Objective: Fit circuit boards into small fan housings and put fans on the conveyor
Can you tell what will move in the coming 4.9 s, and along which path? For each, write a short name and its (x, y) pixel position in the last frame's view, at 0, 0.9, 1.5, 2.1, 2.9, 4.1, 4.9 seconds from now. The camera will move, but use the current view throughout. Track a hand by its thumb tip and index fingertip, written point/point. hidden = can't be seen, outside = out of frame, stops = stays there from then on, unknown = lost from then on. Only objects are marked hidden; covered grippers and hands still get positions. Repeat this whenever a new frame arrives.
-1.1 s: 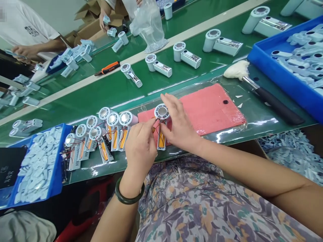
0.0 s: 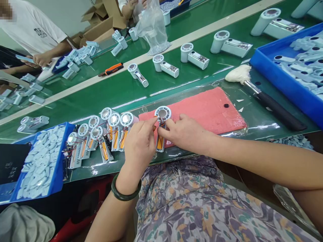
light blue handheld fan housing: (162, 125) (164, 125) (163, 126) (164, 126) (163, 127) (170, 124) (176, 121)
black circuit board: (161, 124) (153, 135) (150, 135) (170, 119) (176, 120) (180, 118) (180, 117)
left hand: (150, 129)/(158, 119) (148, 136)/(158, 124) (150, 141)/(152, 129) (149, 122)/(159, 122) (146, 118)/(164, 109) (168, 129)/(171, 129) (164, 130)/(176, 125)
right hand: (170, 128)/(164, 131) (173, 131)/(167, 130) (173, 132)/(163, 129) (174, 118)/(163, 113) (180, 123)/(174, 118) (186, 121)/(182, 118) (184, 119)/(182, 118)

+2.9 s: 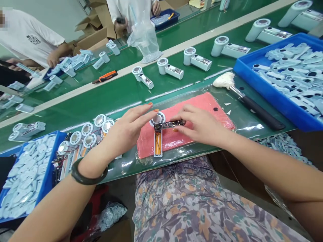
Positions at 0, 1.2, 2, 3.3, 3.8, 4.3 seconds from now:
light blue handheld fan housing: (158, 132) (163, 129) (167, 127) (165, 129) stops
left hand: (141, 123)/(158, 115) (163, 134)/(166, 134) (159, 135)/(171, 129) (157, 130)/(161, 127) (158, 132)/(163, 128) (159, 132)/(162, 128)
right hand: (174, 127)/(169, 122) (179, 125)/(176, 122) (178, 124)/(177, 122) (180, 128)/(176, 126) stops

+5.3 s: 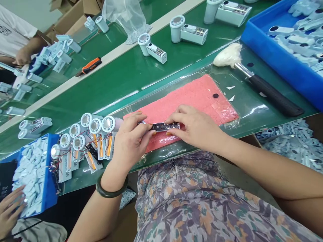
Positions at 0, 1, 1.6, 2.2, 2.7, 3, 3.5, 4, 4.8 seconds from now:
light blue handheld fan housing: (157, 128) (152, 130) (137, 131) (132, 125) (145, 121) (142, 120) (145, 117) stops
black circuit board: (166, 126) (163, 129) (146, 137) (139, 138) (146, 133) (144, 132) (148, 127) (148, 126) (151, 126)
left hand: (152, 130)/(153, 127) (144, 133)/(152, 131) (137, 137)/(136, 131) (131, 127)/(135, 125) (140, 124)/(142, 122) (150, 144)/(145, 133) (157, 140)/(153, 132) (156, 142)/(153, 137) (155, 141)/(155, 138)
right hand: (169, 130)/(165, 126) (172, 132)/(172, 128) (151, 145)/(155, 142) (149, 140)/(150, 128) (144, 109)/(134, 101) (144, 109)/(135, 100) (148, 107)/(138, 97) (157, 121)/(151, 121) (159, 121)/(151, 122)

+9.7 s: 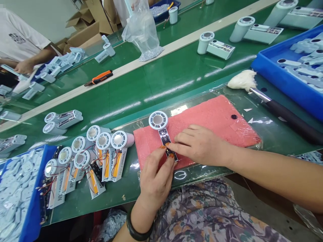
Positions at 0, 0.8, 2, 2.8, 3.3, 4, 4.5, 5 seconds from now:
light blue handheld fan housing: (163, 134) (163, 133) (162, 133) (162, 133) (163, 133) (162, 133) (163, 134) (156, 135)
black circuit board: (167, 144) (168, 144) (167, 144) (168, 144) (167, 144) (167, 144) (168, 145) (154, 147)
left hand: (171, 162)/(174, 159) (171, 161)/(174, 159) (171, 162)/(175, 159) (170, 161)/(175, 159) (170, 161)/(174, 159) (170, 161)/(174, 159) (178, 163)/(166, 152) (156, 155)/(144, 138)
right hand: (176, 146)/(170, 146) (177, 144)/(167, 141) (178, 144)/(168, 142) (178, 143)/(168, 141) (178, 142)/(167, 141) (179, 142)/(168, 140) (180, 136)/(176, 139) (180, 136)/(174, 137)

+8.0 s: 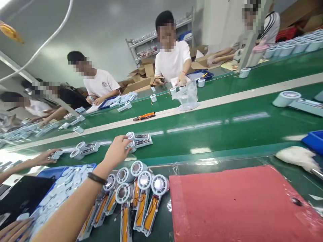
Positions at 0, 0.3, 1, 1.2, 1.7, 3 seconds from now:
light blue fan with circuit board: (137, 143) (141, 141) (252, 217) (256, 221) (249, 217) (244, 229)
light blue cover plate with black oval: hidden hidden (312, 182) (268, 193) (255, 199) (241, 215)
left hand: (127, 149)/(130, 144) (136, 145)/(137, 142) (220, 202)/(220, 194) (222, 205)/(225, 197) (230, 211)/(229, 197) (237, 230)/(241, 213)

